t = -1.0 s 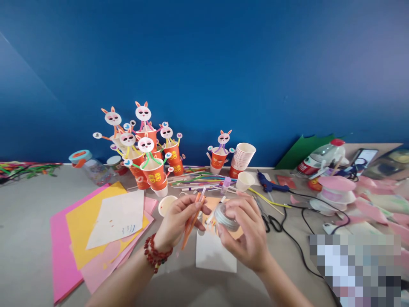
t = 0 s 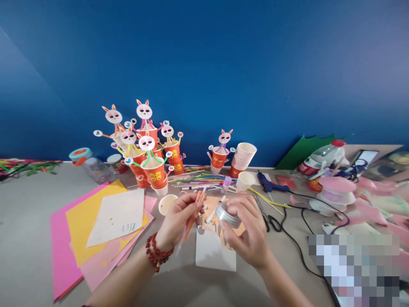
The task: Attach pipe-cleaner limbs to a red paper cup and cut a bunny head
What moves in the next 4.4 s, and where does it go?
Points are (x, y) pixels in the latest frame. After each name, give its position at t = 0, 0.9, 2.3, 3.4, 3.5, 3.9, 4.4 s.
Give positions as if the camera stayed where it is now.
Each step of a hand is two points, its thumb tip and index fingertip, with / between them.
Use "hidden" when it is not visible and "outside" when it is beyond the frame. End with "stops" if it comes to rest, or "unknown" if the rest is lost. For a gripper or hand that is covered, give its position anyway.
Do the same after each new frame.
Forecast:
bundle of orange and pink straws: (193, 217) (194, 209) (199, 207) (191, 209) (192, 210) (193, 210) (197, 213)
roll of clear tape: (228, 216) (206, 230) (198, 234) (215, 208) (216, 206) (221, 207) (224, 204)
left hand: (204, 201)/(203, 200) (198, 199)/(197, 199) (201, 202)/(199, 204) (195, 195)/(195, 196) (196, 195)/(195, 197) (198, 198)/(197, 198) (200, 198)/(200, 197)
right hand: (224, 219)/(230, 221) (205, 242)/(211, 234) (211, 211)/(213, 204) (220, 219)/(219, 216) (220, 217)/(219, 213) (217, 217)/(224, 215) (219, 209)/(227, 210)

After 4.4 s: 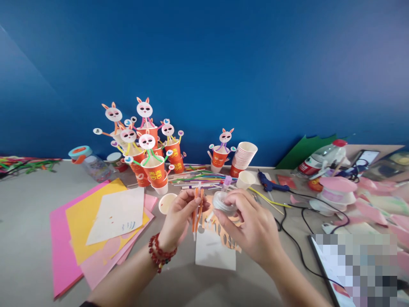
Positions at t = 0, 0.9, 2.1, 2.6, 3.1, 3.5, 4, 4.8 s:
left hand: (200, 198)/(200, 196) (200, 197)/(198, 196) (199, 198)/(198, 196) (199, 199)/(197, 198) (200, 198)/(198, 199) (199, 196)/(201, 198) (196, 196)/(196, 191) (191, 194)/(199, 195)
right hand: (220, 209)/(227, 209) (217, 198)/(229, 201) (207, 198)/(221, 197) (208, 200)/(223, 201) (211, 201)/(224, 200) (215, 201)/(227, 202) (213, 204)/(223, 204) (210, 208)/(220, 208)

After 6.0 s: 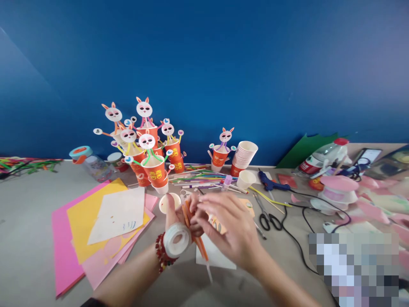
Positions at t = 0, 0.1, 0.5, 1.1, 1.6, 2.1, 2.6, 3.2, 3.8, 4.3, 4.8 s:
bundle of orange and pink straws: (197, 237) (199, 240) (207, 242) (220, 235) (221, 237) (217, 236) (212, 227) (213, 235) (206, 211) (198, 197) (197, 205)
roll of clear tape: (177, 240) (179, 244) (188, 244) (202, 228) (195, 234) (193, 234) (198, 237) (194, 236) (192, 235) (202, 229) (207, 227)
left hand: (167, 192)/(192, 211) (170, 194)/(196, 215) (185, 196)/(210, 222) (212, 222)/(211, 211) (202, 212)/(210, 217) (200, 210)/(204, 221) (201, 209)/(206, 222) (200, 207)/(204, 221) (195, 204)/(201, 218) (196, 207)/(206, 205) (192, 206)/(200, 210)
right hand: (203, 220)/(196, 211) (201, 211)/(196, 197) (197, 218)/(204, 222) (213, 207)/(218, 214) (215, 212)/(217, 218) (211, 212)/(218, 219) (211, 209)/(215, 218) (209, 208)/(214, 215) (216, 210)/(218, 205) (192, 246)/(203, 229) (209, 240)/(210, 232)

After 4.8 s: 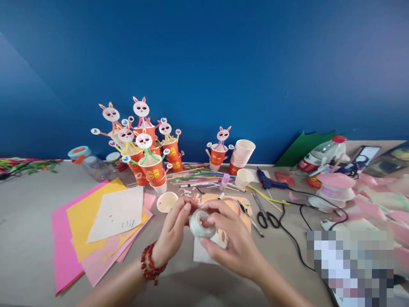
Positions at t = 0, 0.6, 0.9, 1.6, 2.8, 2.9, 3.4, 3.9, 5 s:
bundle of orange and pink straws: (194, 203) (205, 243) (202, 206) (197, 194) (194, 199) (194, 199) (191, 210) stops
roll of clear tape: (202, 224) (220, 216) (217, 223) (206, 229) (216, 219) (216, 219) (213, 218) (221, 211) (210, 220)
left hand: (188, 204)/(197, 208) (205, 223)/(208, 210) (201, 213)/(206, 201) (196, 198)/(203, 189) (199, 195)/(201, 189) (199, 196)/(201, 190) (197, 191)/(204, 191) (199, 195)/(201, 197) (197, 195)/(195, 197)
right hand: (204, 237)/(205, 229) (232, 216)/(219, 220) (228, 228)/(222, 233) (211, 243)/(212, 237) (221, 226)/(219, 227) (223, 226)/(220, 225) (217, 226)/(216, 224) (227, 217)/(225, 220) (216, 229)/(215, 227)

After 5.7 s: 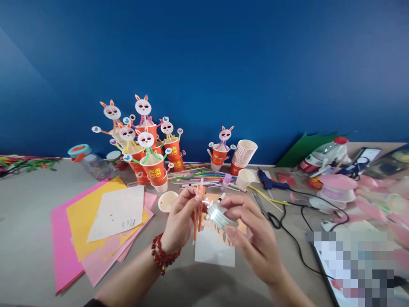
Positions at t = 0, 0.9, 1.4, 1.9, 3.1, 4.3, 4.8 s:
bundle of orange and pink straws: (198, 213) (193, 198) (201, 198) (202, 202) (202, 201) (195, 205) (199, 212)
roll of clear tape: (222, 217) (193, 231) (206, 220) (206, 221) (206, 222) (212, 215) (221, 205)
right hand: (228, 224)/(227, 224) (212, 246)/(201, 227) (203, 200)/(204, 202) (207, 198)/(207, 202) (208, 194)/(207, 200) (210, 220)/(219, 217) (218, 214)/(223, 210)

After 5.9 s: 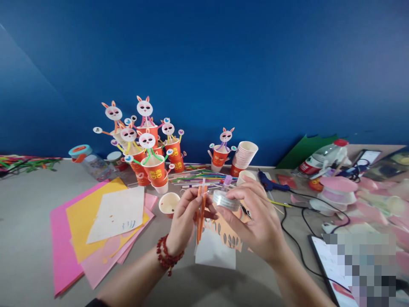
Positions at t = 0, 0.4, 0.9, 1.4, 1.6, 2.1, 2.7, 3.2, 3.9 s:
bundle of orange and pink straws: (201, 215) (200, 214) (197, 215) (196, 215) (203, 206) (188, 249) (187, 247) (186, 244) (199, 228)
roll of clear tape: (226, 200) (226, 201) (224, 200) (225, 204) (223, 210) (215, 240) (208, 238) (209, 241) (209, 253)
black-handled scissors: (277, 221) (277, 221) (277, 221) (277, 221) (277, 221) (277, 221) (270, 218) (267, 233) (243, 245)
left hand: (202, 195)/(204, 195) (200, 194)/(203, 196) (199, 194)/(199, 199) (205, 197)/(203, 200) (210, 204)/(208, 207) (211, 231)/(204, 235) (201, 225)/(199, 230) (200, 220)/(201, 225) (214, 230)/(208, 233)
right hand: (224, 205)/(228, 202) (225, 206)/(229, 202) (225, 206)/(228, 203) (227, 209)/(229, 203) (227, 215)/(227, 208) (233, 235)/(231, 231) (271, 221)/(276, 226) (269, 245)/(266, 243) (257, 254)/(261, 249)

